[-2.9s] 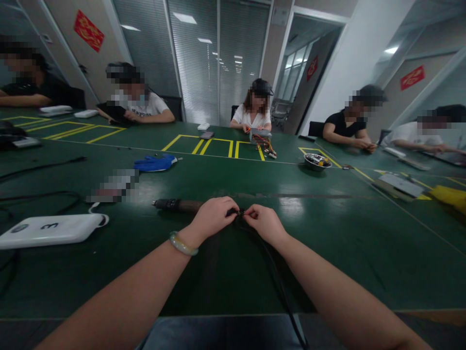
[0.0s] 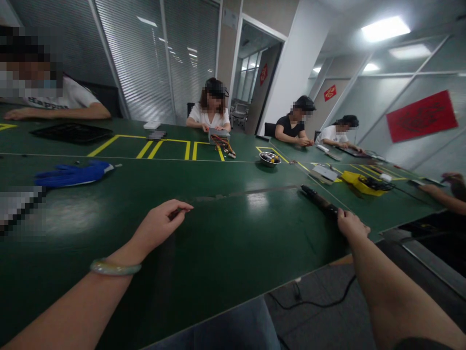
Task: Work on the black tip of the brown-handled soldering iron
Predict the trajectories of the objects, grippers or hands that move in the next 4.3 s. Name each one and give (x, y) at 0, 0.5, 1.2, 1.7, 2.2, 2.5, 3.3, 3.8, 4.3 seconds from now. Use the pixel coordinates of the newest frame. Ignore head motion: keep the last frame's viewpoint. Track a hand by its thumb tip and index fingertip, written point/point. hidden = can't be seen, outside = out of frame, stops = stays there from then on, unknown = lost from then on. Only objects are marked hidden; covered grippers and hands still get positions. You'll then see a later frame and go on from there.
brown-handled soldering iron with black tip and cord: (325, 206) (327, 207) (328, 209) (322, 203) (272, 192) (194, 200) (167, 213) stops
left hand: (186, 213)/(191, 209) (187, 214)/(191, 209) (187, 216)/(191, 211) (186, 212)/(192, 208) (187, 213)/(194, 210) (186, 215)/(194, 205) (195, 223)/(192, 207) (194, 224)/(191, 210) (188, 224)/(187, 210)
right hand: (338, 209)/(344, 213) (358, 227)/(365, 228) (363, 239)/(361, 233) (326, 210)/(340, 209) (280, 199)/(285, 194) (215, 207)/(215, 196) (233, 226)/(245, 231) (223, 238)/(222, 236) (202, 228)/(208, 221)

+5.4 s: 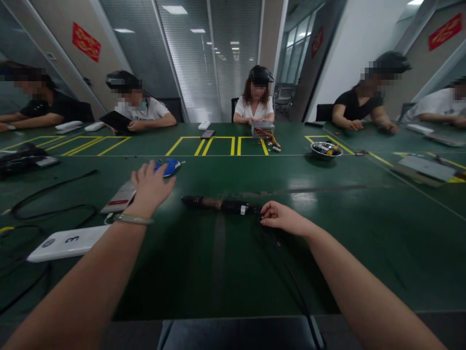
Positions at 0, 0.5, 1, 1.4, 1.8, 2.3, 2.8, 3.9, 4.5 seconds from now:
left hand: (178, 178)/(173, 167) (254, 214)/(257, 207) (252, 214)/(256, 211) stops
right hand: (262, 223)/(261, 213) (267, 225)/(269, 221) (262, 217)/(259, 215) (263, 218)/(263, 217) (261, 219)/(261, 218) (262, 219)/(261, 218) (263, 219)/(260, 218) (262, 218)/(259, 217) (260, 216)/(258, 208)

